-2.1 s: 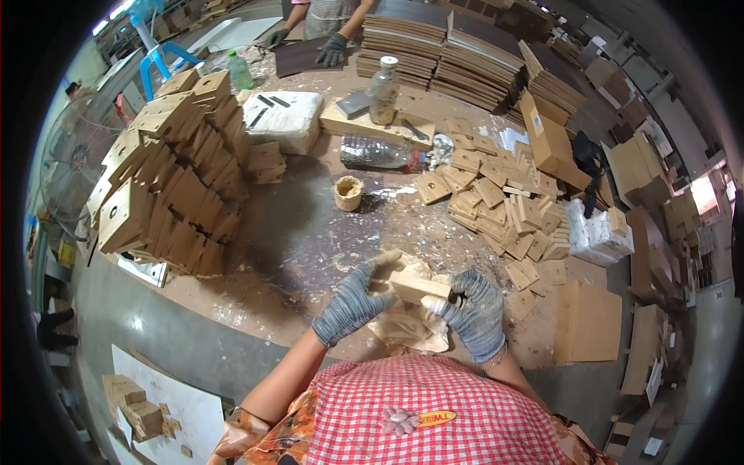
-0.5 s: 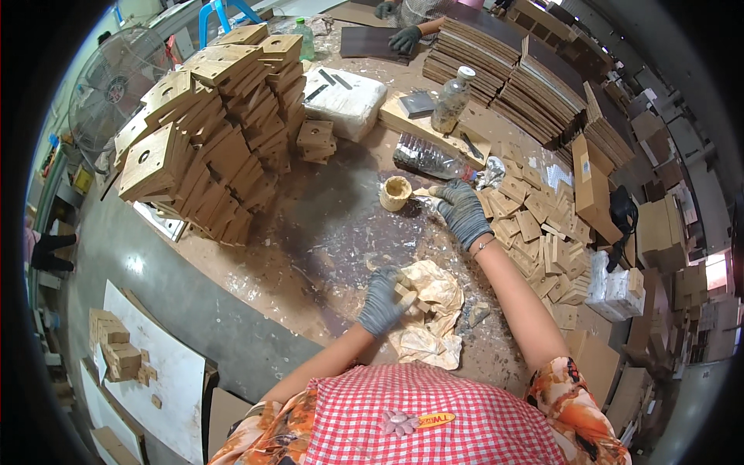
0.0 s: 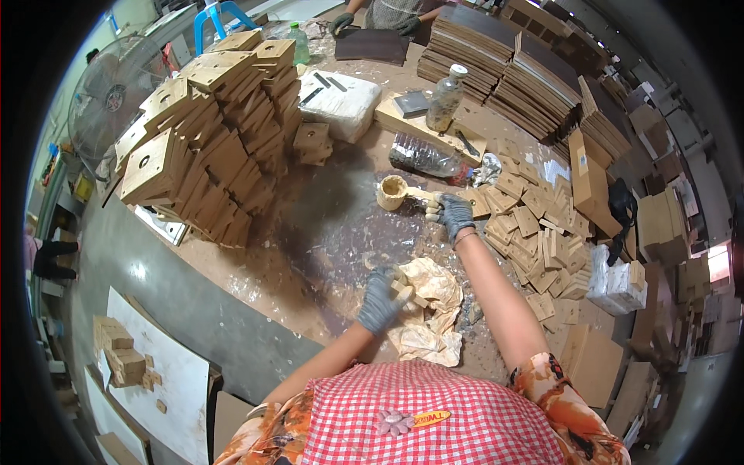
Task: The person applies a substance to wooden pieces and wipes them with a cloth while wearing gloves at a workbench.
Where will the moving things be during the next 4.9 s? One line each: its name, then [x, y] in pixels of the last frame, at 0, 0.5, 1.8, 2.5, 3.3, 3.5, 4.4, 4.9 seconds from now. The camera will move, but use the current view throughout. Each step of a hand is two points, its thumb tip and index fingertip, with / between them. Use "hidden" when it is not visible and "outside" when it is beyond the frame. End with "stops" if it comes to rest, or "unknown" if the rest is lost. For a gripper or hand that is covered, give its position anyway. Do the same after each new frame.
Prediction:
left hand: [410, 292]/[401, 285] [398, 282]/[396, 281] [392, 279]/[391, 274] stops
right hand: [431, 194]/[428, 198] [451, 303]/[442, 298] [436, 312]/[439, 304] [439, 308]/[440, 300] [438, 309]/[437, 304] [438, 312]/[437, 301] [424, 318]/[423, 305] [426, 315]/[423, 304]

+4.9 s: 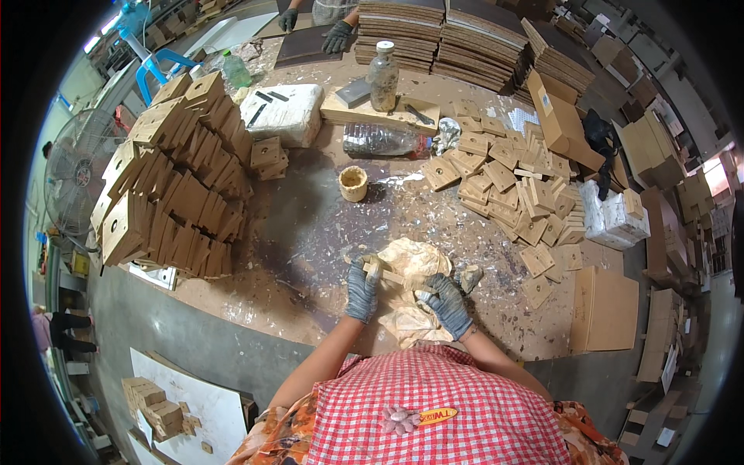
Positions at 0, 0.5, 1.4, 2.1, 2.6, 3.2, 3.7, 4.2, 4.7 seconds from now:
large stained cream cloth: [415, 291] [415, 291] [415, 291] [415, 291] [418, 290] [415, 292] [402, 297] [398, 295] [413, 298]
left hand: [377, 264]/[379, 261] [379, 266]/[379, 261] [393, 262]/[387, 256] [384, 265]/[381, 261] [378, 269]/[375, 264] [376, 271]/[372, 264] [376, 268]/[370, 263] stops
right hand: [421, 294]/[416, 283] [421, 296]/[419, 285] [376, 180]/[376, 175] [439, 278]/[446, 266] [441, 278]/[451, 266] [431, 267]/[445, 256] [404, 282]/[410, 277] [405, 268]/[410, 266] [423, 267]/[420, 263]

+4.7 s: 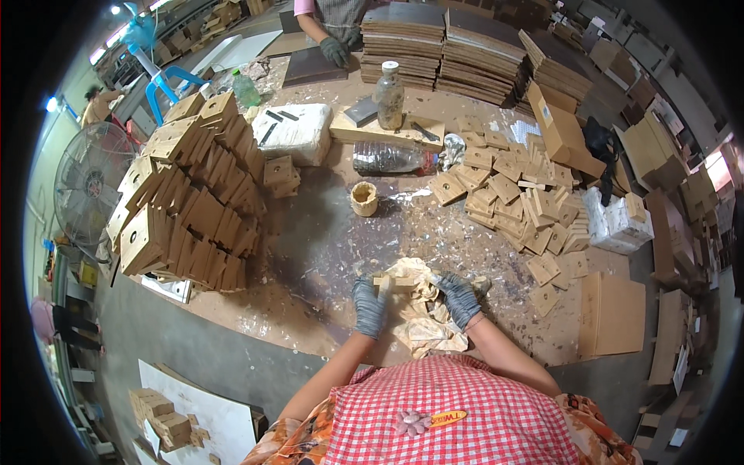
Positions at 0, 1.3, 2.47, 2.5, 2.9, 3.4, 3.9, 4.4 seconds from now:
square wooden block with holes: [396, 285] [397, 299] [411, 295] [411, 296] [425, 303] [449, 306] [446, 303] [456, 299]
left hand: [390, 279]/[381, 276] [384, 273]/[387, 275] [401, 277]/[413, 281] [401, 277]/[413, 282] [408, 278]/[417, 282] [421, 280]/[423, 308] [412, 274]/[425, 287] [437, 316]/[432, 299]
right hand: [432, 280]/[429, 276] [413, 281]/[413, 273] [453, 302]/[442, 290] [455, 302]/[443, 290] [457, 295]/[448, 297] [467, 293]/[453, 293] [470, 299]/[461, 300] [474, 306]/[471, 290]

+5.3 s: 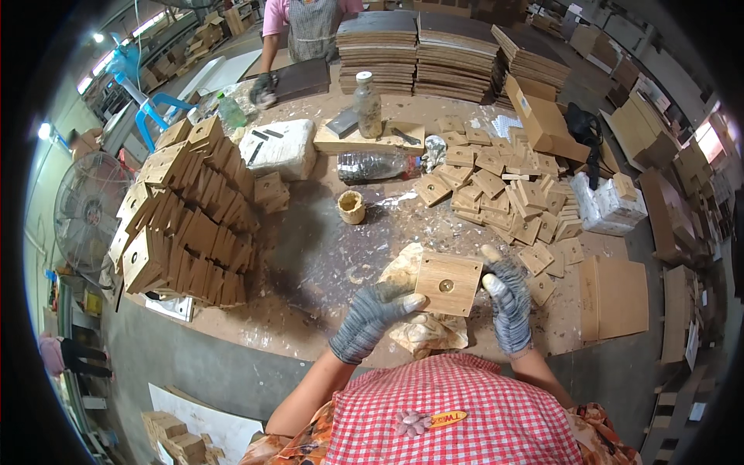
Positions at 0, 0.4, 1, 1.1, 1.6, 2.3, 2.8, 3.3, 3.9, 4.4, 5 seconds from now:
square wooden block with holes: [448, 284] [440, 286] [297, 310] [238, 285] [109, 246] [295, 257] [280, 186] [267, 186] stops
square wooden block with holes: [432, 188] [432, 188] [432, 188] [432, 188] [432, 188] [432, 188] [432, 188] [432, 188] [432, 188] [425, 191] [465, 273]
small dirty wad of rag: [473, 281] [473, 281] [473, 281] [473, 281] [473, 281] [473, 281] [473, 281] [473, 281] [473, 279] [509, 295] [512, 292]
left hand: [419, 300]/[421, 289] [414, 306]/[414, 289] [300, 323]/[288, 309] [238, 312]/[222, 303] [106, 267]/[94, 259] [280, 271]/[278, 258] [270, 181]/[272, 180] [299, 193]/[302, 183] [408, 202]/[409, 192] [417, 200]/[413, 177] [452, 271]/[452, 259]
right hand: [489, 279]/[487, 257] [462, 285]/[462, 279] [441, 318]/[433, 298] [438, 314]/[432, 296] [435, 317]/[430, 297] [435, 316]/[429, 301] [475, 319]/[474, 306] [500, 310]/[506, 296] [463, 288]/[471, 283] [515, 302]/[507, 293] [521, 299]/[505, 284]

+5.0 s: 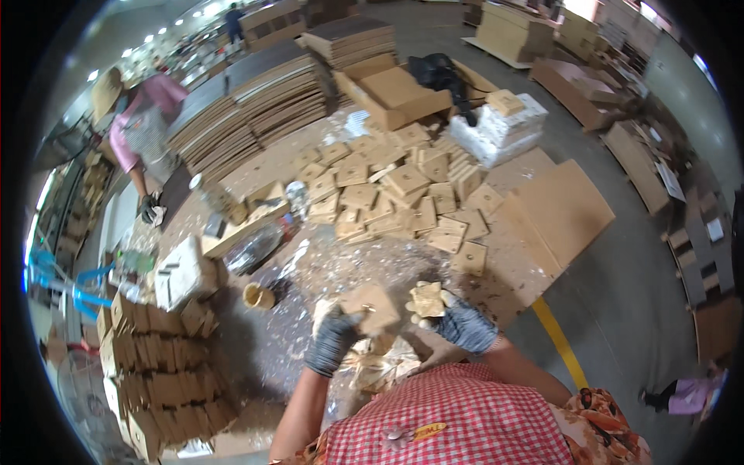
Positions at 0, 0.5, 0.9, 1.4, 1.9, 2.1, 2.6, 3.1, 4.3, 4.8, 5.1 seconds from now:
square wooden block with holes: [371, 308] [372, 334] [375, 342] [382, 338] [373, 341] [357, 338] [361, 331] [360, 330] [368, 331] [361, 328] [354, 339]
small dirty wad of rag: [427, 300] [394, 331] [370, 344] [401, 324] [393, 324] [392, 338] [392, 344] [390, 342] [393, 321] [384, 346] [407, 316]
left hand: [360, 312]/[361, 294] [381, 346]/[378, 331] [389, 349]/[381, 341] [388, 348]/[388, 339] [374, 350]/[374, 332] [360, 345]/[362, 325] [347, 337]/[365, 321] [350, 336]/[361, 323] [368, 335]/[377, 320] [358, 334]/[370, 325] [349, 339]/[362, 325]
right hand: [444, 296]/[422, 288] [410, 334]/[398, 310] [380, 354]/[379, 333] [407, 325]/[407, 308] [404, 330]/[401, 313] [404, 349]/[400, 330] [399, 353]/[397, 335] [399, 350]/[394, 336] [410, 335]/[409, 299] [389, 355]/[391, 338] [412, 318]/[418, 307]

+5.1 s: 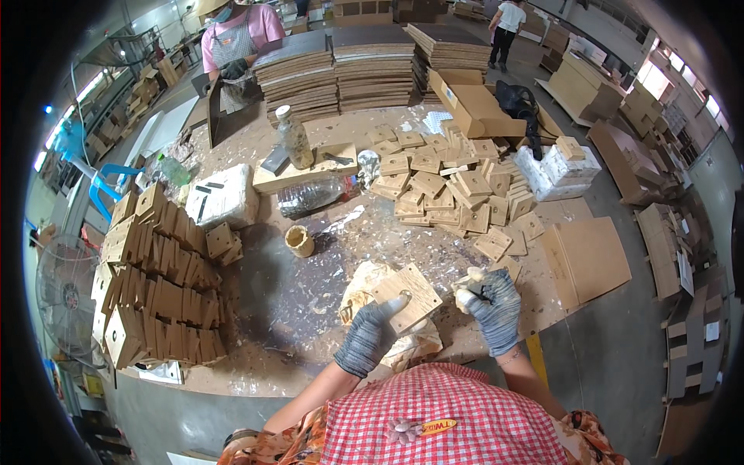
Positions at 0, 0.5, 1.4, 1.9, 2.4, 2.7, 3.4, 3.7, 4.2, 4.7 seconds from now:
square wooden block with holes: [407, 298] [401, 302] [408, 308] [420, 314] [418, 319] [417, 320] [416, 332] [417, 330] [406, 309] [398, 299]
small dirty wad of rag: [470, 285] [450, 303] [450, 310] [450, 311] [434, 310] [446, 300] [454, 295] [461, 297] [449, 317] [439, 322]
left hand: [402, 296]/[411, 290] [389, 295]/[401, 299] [403, 304]/[416, 298] [427, 336]/[416, 290] [421, 333]/[422, 319] [422, 334]/[423, 320] [404, 338]/[414, 322] [409, 341]/[418, 319] [393, 309]/[405, 306] [379, 290]/[396, 299]
right hand: [463, 295]/[470, 287] [441, 317]/[451, 303] [446, 330]/[453, 300] [451, 334]/[455, 302] [434, 327]/[443, 296] [438, 316]/[444, 300] [459, 310]/[456, 298] [465, 308]/[464, 292] [443, 336]/[447, 317] [435, 338]/[443, 317]

